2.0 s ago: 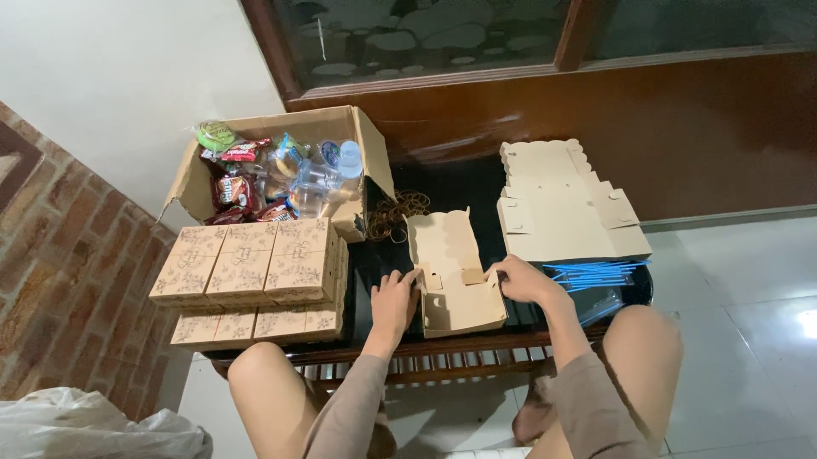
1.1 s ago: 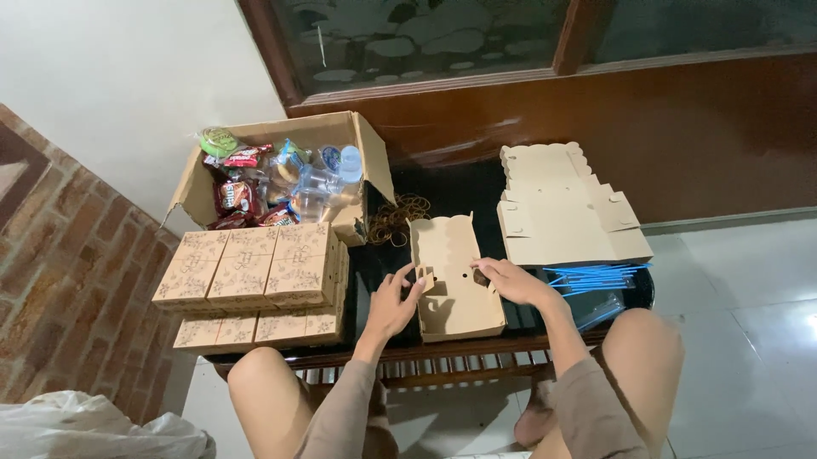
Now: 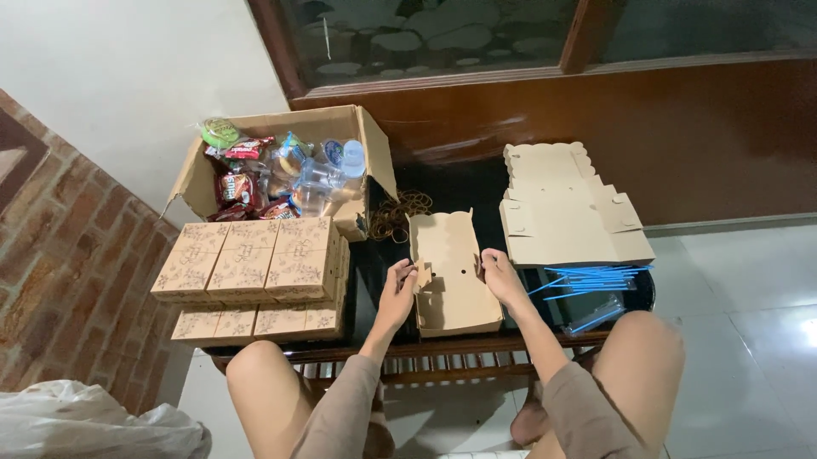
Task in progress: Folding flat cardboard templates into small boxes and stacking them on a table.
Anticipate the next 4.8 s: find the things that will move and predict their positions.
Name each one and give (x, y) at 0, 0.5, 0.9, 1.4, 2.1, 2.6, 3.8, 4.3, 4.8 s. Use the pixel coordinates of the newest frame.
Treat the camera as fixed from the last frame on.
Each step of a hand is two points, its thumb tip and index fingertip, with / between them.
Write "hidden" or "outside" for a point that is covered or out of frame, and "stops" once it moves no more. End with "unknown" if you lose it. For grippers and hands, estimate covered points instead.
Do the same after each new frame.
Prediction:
left hand: (415, 272)/(408, 262) (419, 274)/(429, 268) (417, 277)/(425, 274) (416, 273)/(410, 263) (426, 274)/(415, 278) (428, 270)/(416, 278) (419, 309)/(418, 265) (420, 303)/(421, 259) (399, 280)/(381, 265)
right hand: (481, 254)/(482, 252) (484, 251)/(467, 266) (482, 252)/(477, 250) (487, 247)/(485, 251) (469, 261)/(476, 259) (462, 266)/(469, 257) (476, 278)/(466, 257) (475, 275)/(471, 256) (478, 279)/(476, 256)

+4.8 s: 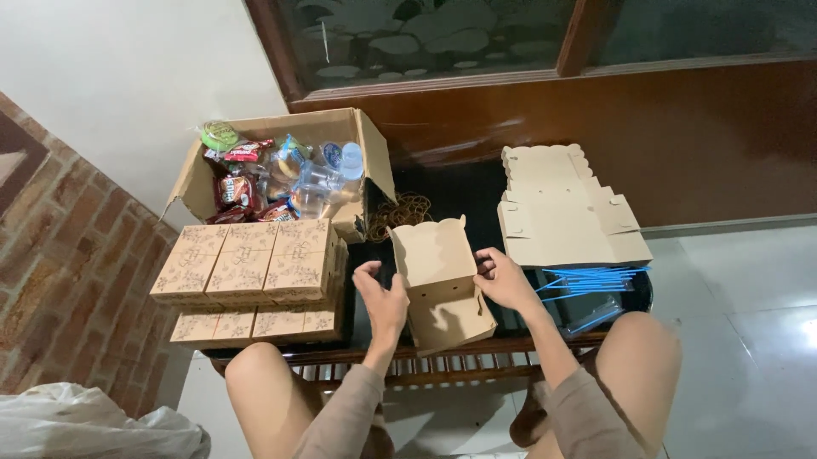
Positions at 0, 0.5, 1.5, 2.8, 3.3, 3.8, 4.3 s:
left hand: (397, 283)/(379, 267) (463, 297)/(455, 283) (465, 292)/(472, 279) (469, 285)/(475, 290) (468, 284)/(472, 292) (464, 281)/(470, 281) (464, 283)/(472, 296)
right hand: (476, 282)/(473, 258) (466, 283)/(471, 266) (466, 290)/(475, 270) (472, 292)/(484, 273) stops

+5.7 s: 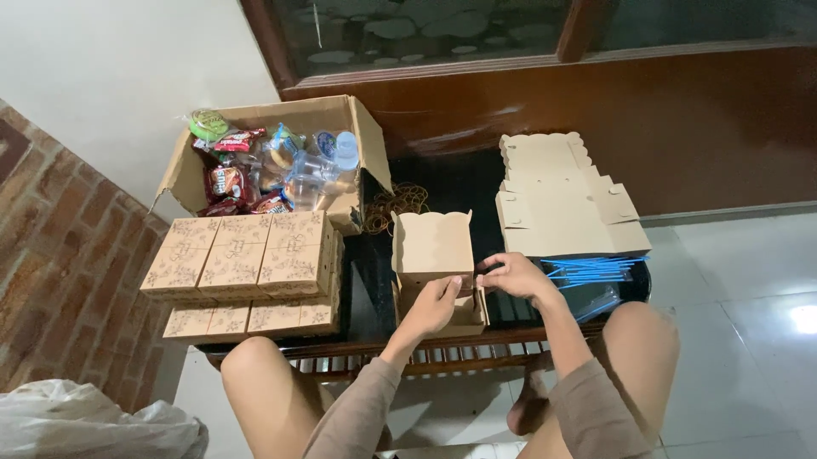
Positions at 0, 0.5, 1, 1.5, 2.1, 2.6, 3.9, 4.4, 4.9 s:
left hand: (456, 279)/(467, 279) (461, 275)/(470, 282) (458, 273)/(471, 290) (463, 281)/(469, 302) (467, 289)/(476, 284) (472, 299)/(483, 294) (395, 296)/(400, 301) (405, 292)/(409, 295) (408, 289)/(409, 294)
right hand: (479, 281)/(479, 268) (465, 275)/(476, 283) (473, 279)/(480, 285) (471, 282)/(480, 286) (473, 280)/(479, 284) (472, 280)/(480, 271) (424, 282)/(422, 285) (410, 280)/(407, 279) (413, 295)/(415, 293)

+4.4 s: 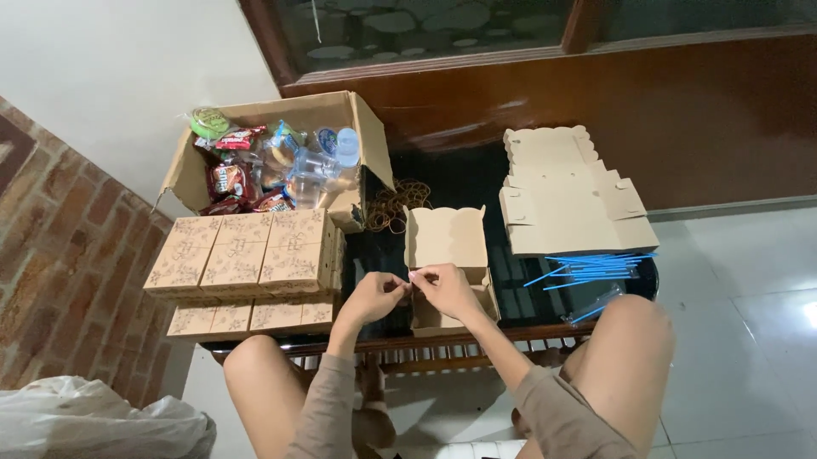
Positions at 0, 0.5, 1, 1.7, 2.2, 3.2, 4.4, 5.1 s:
left hand: (406, 290)/(410, 292) (409, 287)/(410, 292) (410, 286)/(412, 287) (403, 285)/(392, 270) (406, 285)/(395, 268) (407, 283)/(394, 265) (416, 283)/(413, 281) (418, 286)/(412, 280)
right hand: (411, 277)/(408, 276) (414, 292)/(417, 290) (416, 289)/(418, 287) (422, 286)/(420, 284) (424, 284)/(423, 283) (420, 289)/(424, 295) stops

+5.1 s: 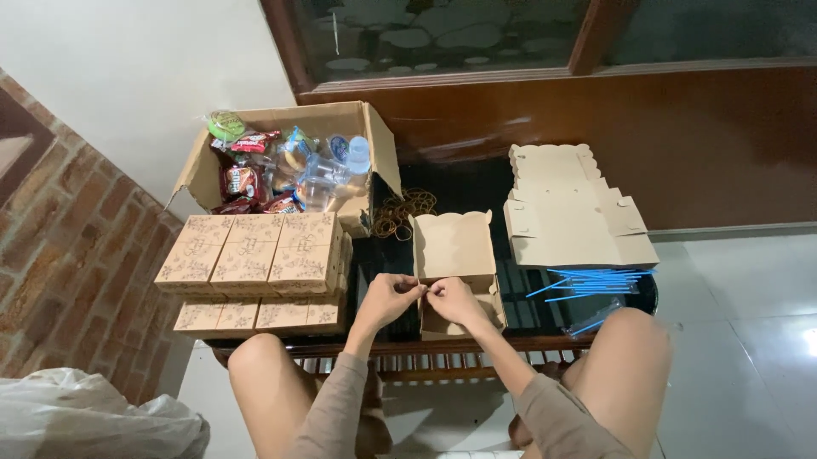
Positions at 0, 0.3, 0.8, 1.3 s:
right hand: (424, 297)/(424, 298) (425, 298)/(424, 296) (431, 304)/(428, 310) (451, 279)/(442, 282)

